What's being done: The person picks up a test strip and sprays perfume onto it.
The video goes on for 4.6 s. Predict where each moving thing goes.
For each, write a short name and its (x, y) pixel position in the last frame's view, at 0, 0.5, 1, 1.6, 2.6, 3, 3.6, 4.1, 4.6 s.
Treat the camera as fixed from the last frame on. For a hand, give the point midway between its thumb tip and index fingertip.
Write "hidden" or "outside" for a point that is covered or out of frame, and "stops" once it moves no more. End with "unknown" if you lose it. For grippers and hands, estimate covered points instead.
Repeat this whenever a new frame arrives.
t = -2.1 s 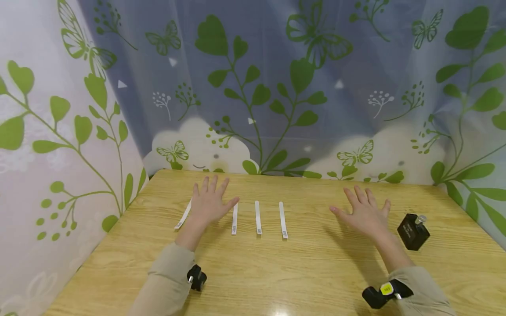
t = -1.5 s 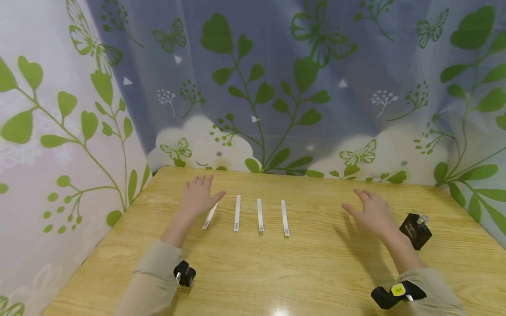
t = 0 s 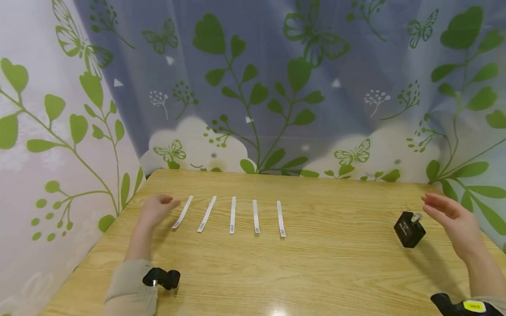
left hand: (181, 197) (175, 203) (176, 203) (181, 207) (184, 215) stops
right hand: (414, 198) (411, 204) (408, 208) (402, 209) (396, 213) (396, 216) stops

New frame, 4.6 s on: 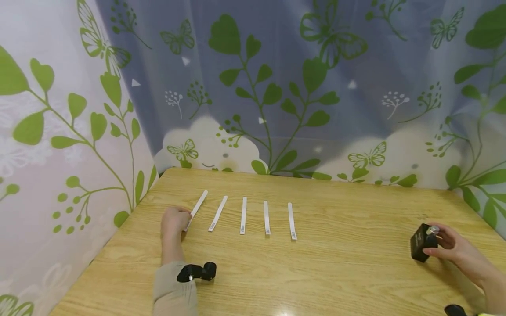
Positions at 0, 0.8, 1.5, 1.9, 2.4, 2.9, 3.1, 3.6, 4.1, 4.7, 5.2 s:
black perfume bottle: (424, 242) (424, 241) (423, 233) (424, 226) (417, 219) (415, 217) (411, 216) (398, 217) (381, 217) (369, 215) (365, 219)
white paper test strip: (196, 210) (193, 207) (198, 198) (208, 196) (218, 194) (233, 195) (242, 196) (253, 202) (261, 204) (267, 203) (272, 204)
left hand: (193, 212) (192, 209) (199, 201) (208, 199) (218, 198) (232, 198) (239, 200) (251, 203) (258, 206) (263, 205) (268, 206)
right hand: (413, 226) (421, 227) (421, 219) (416, 212) (406, 207) (404, 201) (401, 200) (390, 199) (370, 202) (359, 201) (355, 201)

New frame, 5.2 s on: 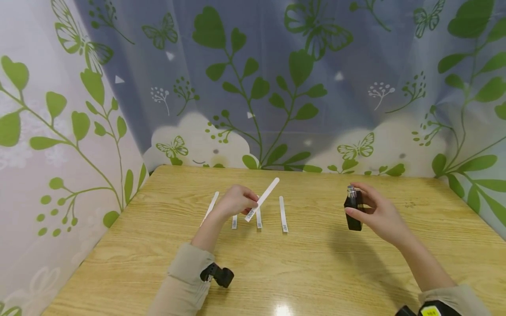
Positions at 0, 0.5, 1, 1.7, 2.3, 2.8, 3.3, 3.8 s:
black perfume bottle: (353, 210) (350, 211) (342, 208) (335, 210) (336, 210) (342, 212) (349, 211) (345, 214)
white paper test strip: (263, 199) (269, 202) (274, 205) (275, 203) (275, 204) (271, 202) (265, 201) (265, 202)
left hand: (258, 201) (265, 204) (270, 208) (270, 206) (271, 206) (267, 205) (262, 204) (262, 204)
right hand: (343, 193) (337, 195) (329, 193) (322, 196) (322, 196) (328, 196) (334, 195) (330, 199)

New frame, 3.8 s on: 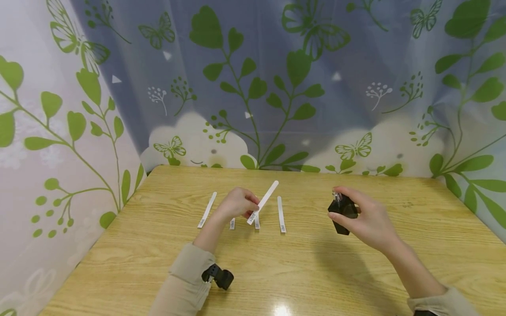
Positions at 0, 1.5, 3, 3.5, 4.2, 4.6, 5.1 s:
white paper test strip: (263, 202) (265, 204) (243, 199) (224, 197) (196, 194) (184, 196) (176, 201)
left hand: (260, 205) (260, 205) (241, 201) (225, 198) (201, 196) (190, 197) (180, 202)

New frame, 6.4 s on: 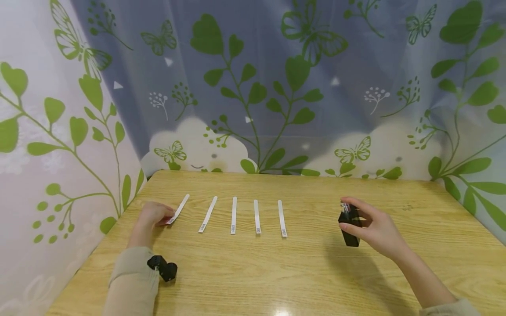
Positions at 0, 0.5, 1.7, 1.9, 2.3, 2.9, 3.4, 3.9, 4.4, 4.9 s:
left hand: (178, 211) (179, 203) (212, 203) (213, 204) (211, 208) (213, 211) (212, 212) (211, 208) (208, 204) (208, 203)

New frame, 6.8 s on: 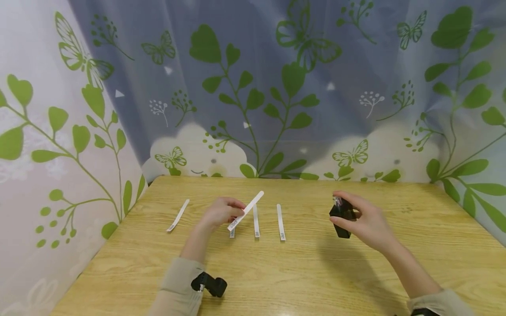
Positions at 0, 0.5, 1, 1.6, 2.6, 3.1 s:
white paper test strip: (246, 211) (253, 212) (262, 212) stops
left hand: (246, 208) (253, 209) (261, 209) (267, 210) (264, 209) (263, 209)

